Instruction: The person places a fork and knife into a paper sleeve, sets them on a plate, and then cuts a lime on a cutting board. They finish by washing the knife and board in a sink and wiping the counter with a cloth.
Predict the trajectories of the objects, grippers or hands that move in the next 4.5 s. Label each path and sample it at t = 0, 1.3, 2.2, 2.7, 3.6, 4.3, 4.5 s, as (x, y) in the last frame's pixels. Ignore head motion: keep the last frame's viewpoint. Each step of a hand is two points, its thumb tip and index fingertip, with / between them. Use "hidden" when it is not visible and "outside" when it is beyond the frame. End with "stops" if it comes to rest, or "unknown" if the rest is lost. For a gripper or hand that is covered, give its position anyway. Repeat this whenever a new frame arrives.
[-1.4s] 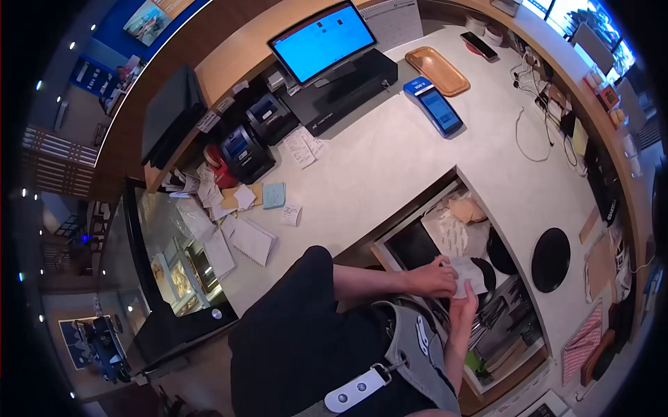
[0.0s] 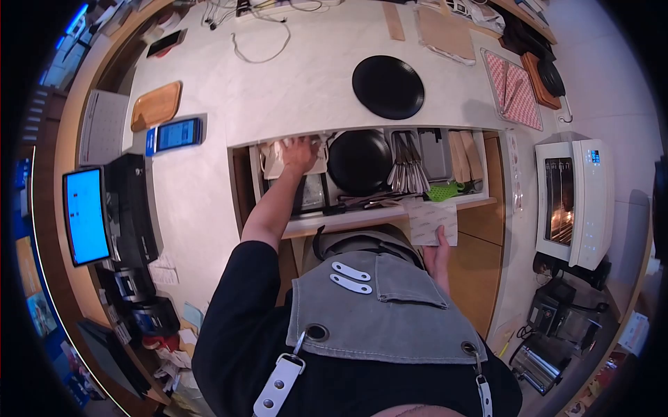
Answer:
white printed paper liner: (432, 222) (418, 106) (388, 83) stops
wide wood-front cutlery drawer: (371, 179) (380, 164) (394, 159) (382, 174) (382, 186) (370, 190) (370, 190)
steel table knife: hidden hidden hidden hidden (414, 210) (448, 207) (420, 202)
left hand: (319, 145)/(310, 130) (314, 176)/(317, 185) (380, 99)/(381, 87) (392, 107)/(398, 97) (382, 241)/(385, 230) (446, 213)/(448, 219) (424, 205)/(430, 209)
right hand: (442, 226)/(438, 217) (438, 98)/(433, 88) (405, 108)/(408, 96) (439, 178)/(441, 174) (428, 200)/(432, 203) (455, 236)/(456, 233) (440, 210)/(434, 209)

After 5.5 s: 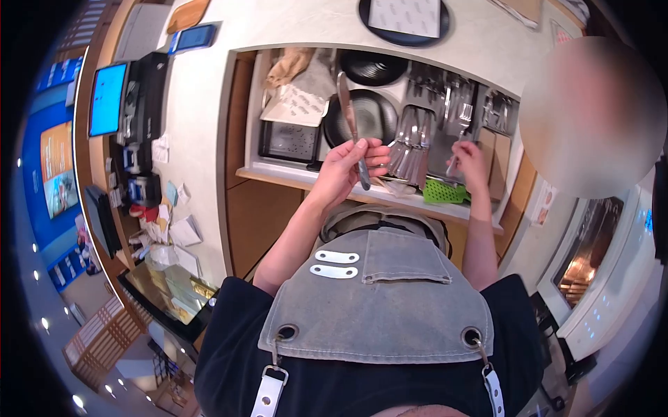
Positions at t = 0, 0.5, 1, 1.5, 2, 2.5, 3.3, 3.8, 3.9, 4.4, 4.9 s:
steel table knife: (353, 130) (396, 140) (348, 124) (329, 150) (309, 135) (289, 103) (351, 156) (392, 191) (390, 195) (386, 196) (364, 173)
steel fork: (459, 139) (423, 172) (360, 130) (320, 141) (296, 127) (250, 126) (296, 154) (346, 216) (346, 221) (333, 198) (317, 177)
beige cloth: (290, 66) (290, 66) (290, 66) (287, 61) (228, 95) (238, 135) (265, 146) (351, 207) (352, 213) (346, 195) (327, 167)
left hand: (361, 140)/(377, 142) (401, 153)/(414, 156) (351, 134)/(371, 139) (282, 71)/(281, 74) (204, 79)/(212, 82) (238, 119)/(257, 121) (256, 121)/(277, 135) (358, 212)/(375, 198) (359, 214)/(376, 205) (351, 189)/(366, 188) (332, 147)/(342, 144)
right hand: (454, 147)/(453, 145) (418, 181)/(415, 173) (351, 151)/(352, 148) (320, 160)/(322, 157) (302, 138)/(299, 138) (273, 127)/(280, 123) (329, 181)/(336, 162) (357, 220)/(365, 212) (359, 225)/(367, 218) (355, 227)/(361, 218) (335, 205)/(344, 200)

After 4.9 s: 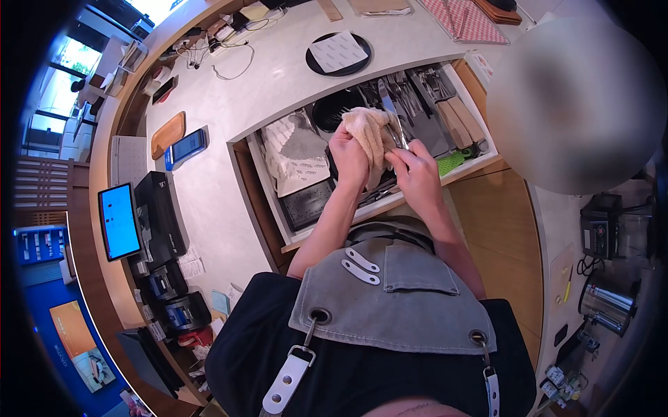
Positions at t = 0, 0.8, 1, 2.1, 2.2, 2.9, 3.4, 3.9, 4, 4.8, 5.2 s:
steel table knife: (395, 120) (383, 114) (383, 114) (326, 79) (309, 79) (272, 69) (279, 82) (285, 55) (292, 62) (288, 103) (288, 114)
steel fork: (371, 136) (364, 136) (368, 139) (322, 91) (298, 87) (264, 84) stops
beige cloth: (369, 139) (340, 131) (326, 130) (215, 172) (217, 178) (210, 200) (214, 131) (281, 110) (289, 109) (309, 132) (295, 129)
left hand: (365, 122)/(370, 117) (339, 118)/(343, 113) (310, 115)/(310, 110) (200, 177)/(211, 155) (204, 179)/(218, 156) (205, 199)/(214, 181) (218, 138)/(218, 124) (289, 111)/(277, 95) (295, 106)/(279, 92) (306, 117)/(312, 111) (288, 121)/(295, 109)
right hand: (392, 156)/(395, 151) (383, 153)/(386, 148) (388, 154)/(391, 149) (324, 105)/(322, 101) (309, 101)/(311, 99) (274, 87)/(275, 80) (290, 100)/(287, 98) (312, 85)/(313, 72) (318, 92)/(319, 80) (327, 130)/(325, 123) (326, 139)/(327, 132)

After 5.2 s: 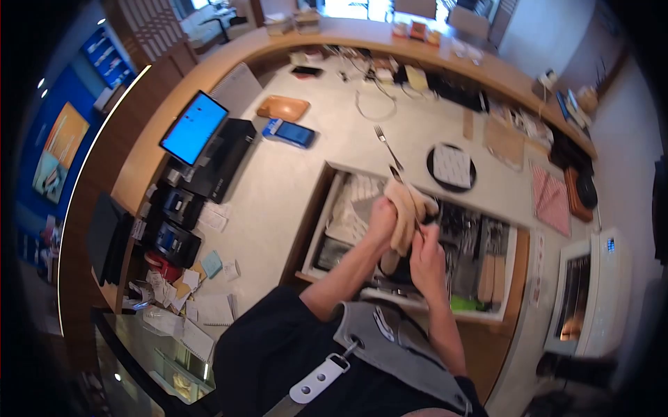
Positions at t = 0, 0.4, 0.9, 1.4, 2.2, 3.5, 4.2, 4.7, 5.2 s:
wide wood-front cutlery drawer: (414, 250) (414, 250) (414, 250) (414, 250) (417, 247) (429, 215) stops
steel table knife: (407, 196) (417, 227) (442, 267) (476, 278) (488, 301) (456, 186) (518, 265) (516, 249) (509, 226)
steel fork: (388, 148) (388, 148) (388, 148) (388, 148) (388, 148) (430, 166) (496, 241) (493, 225) (486, 208)
beige cloth: (406, 212) (397, 210) (355, 180) (362, 205) stops
left hand: (402, 200)/(413, 196) (400, 193)/(411, 191) (351, 155)/(366, 154) (377, 259)/(374, 260) (351, 275)/(354, 278) (444, 168)/(441, 172) (516, 129)/(520, 134) (503, 213)/(506, 222) (494, 198)/(497, 206)
right hand: (418, 235)/(421, 231) (421, 247)/(426, 244) (443, 289)/(443, 288) (470, 302)/(467, 295) (478, 321)/(477, 316) (439, 197)/(440, 202) (487, 257)/(489, 256) (481, 242)/(485, 241) (472, 222)/(476, 221)

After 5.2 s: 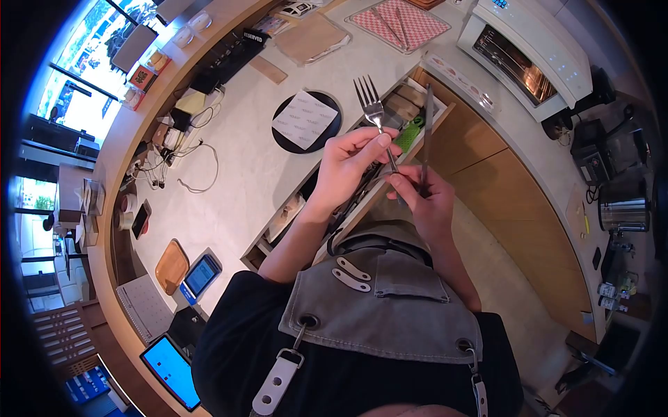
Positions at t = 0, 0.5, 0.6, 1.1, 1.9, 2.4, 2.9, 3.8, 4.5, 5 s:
steel table knife: (427, 133) (391, 136) (389, 134) (384, 147) (354, 83) (343, 94) (404, 88) (314, 87) (306, 97) (316, 98)
steel fork: (382, 133) (345, 135) (334, 137) (369, 138) (324, 90) (326, 97) (378, 90) (282, 90) (274, 101) (285, 102)
brown paper cutlery sleeve: (268, 69) (268, 69) (268, 69) (268, 69) (268, 69) (268, 69) (266, 69) (234, 79) (220, 79) (219, 90)
left hand: (386, 139)/(395, 135) (352, 137)/(368, 138) (334, 141)/(360, 149) (355, 211)/(350, 207) (326, 182)/(317, 183) (288, 120)/(295, 125) (273, 73)/(259, 79) (245, 86)/(246, 73) (200, 86)/(224, 62) (214, 87)/(218, 81)
right hand: (395, 180)/(395, 169) (370, 177)/(371, 168) (365, 177)/(365, 168) (379, 172)/(379, 163) (352, 117)/(348, 113) (351, 117)/(348, 120) (399, 116)/(399, 114) (314, 122)/(312, 115) (307, 122)/(305, 119) (320, 122)/(317, 118)

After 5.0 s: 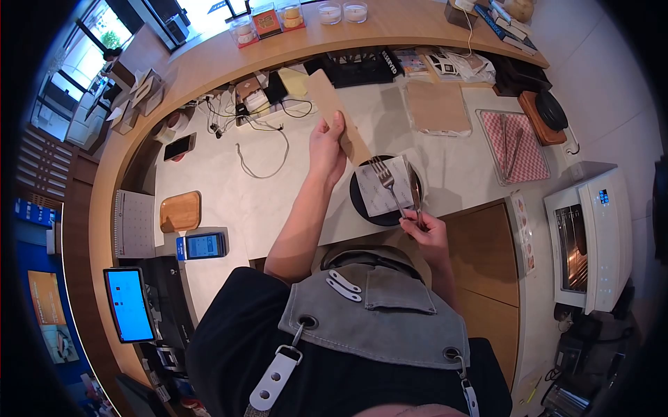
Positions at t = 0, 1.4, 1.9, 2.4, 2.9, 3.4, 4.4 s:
steel table knife: (415, 195) (401, 192) (402, 193) (402, 173) (405, 177) (400, 183) (400, 183)
steel fork: (392, 190) (378, 188) (378, 188) (374, 184) (373, 187) stops
brown paper cutlery sleeve: (339, 118) (340, 127) (344, 129) (354, 143) (357, 152) (362, 155) (360, 160)
left hand: (337, 113)/(343, 107) (322, 110)/(351, 97) (325, 110)/(360, 100) (334, 126)/(357, 116) (334, 134)/(359, 124) (342, 135)/(367, 125) (336, 129)/(356, 122)
right hand: (405, 221)/(404, 212) (391, 218)/(391, 209) (390, 217)/(390, 208) (386, 207)/(387, 204) (386, 209)/(391, 206) (383, 214)/(384, 204) (380, 215)/(384, 207)

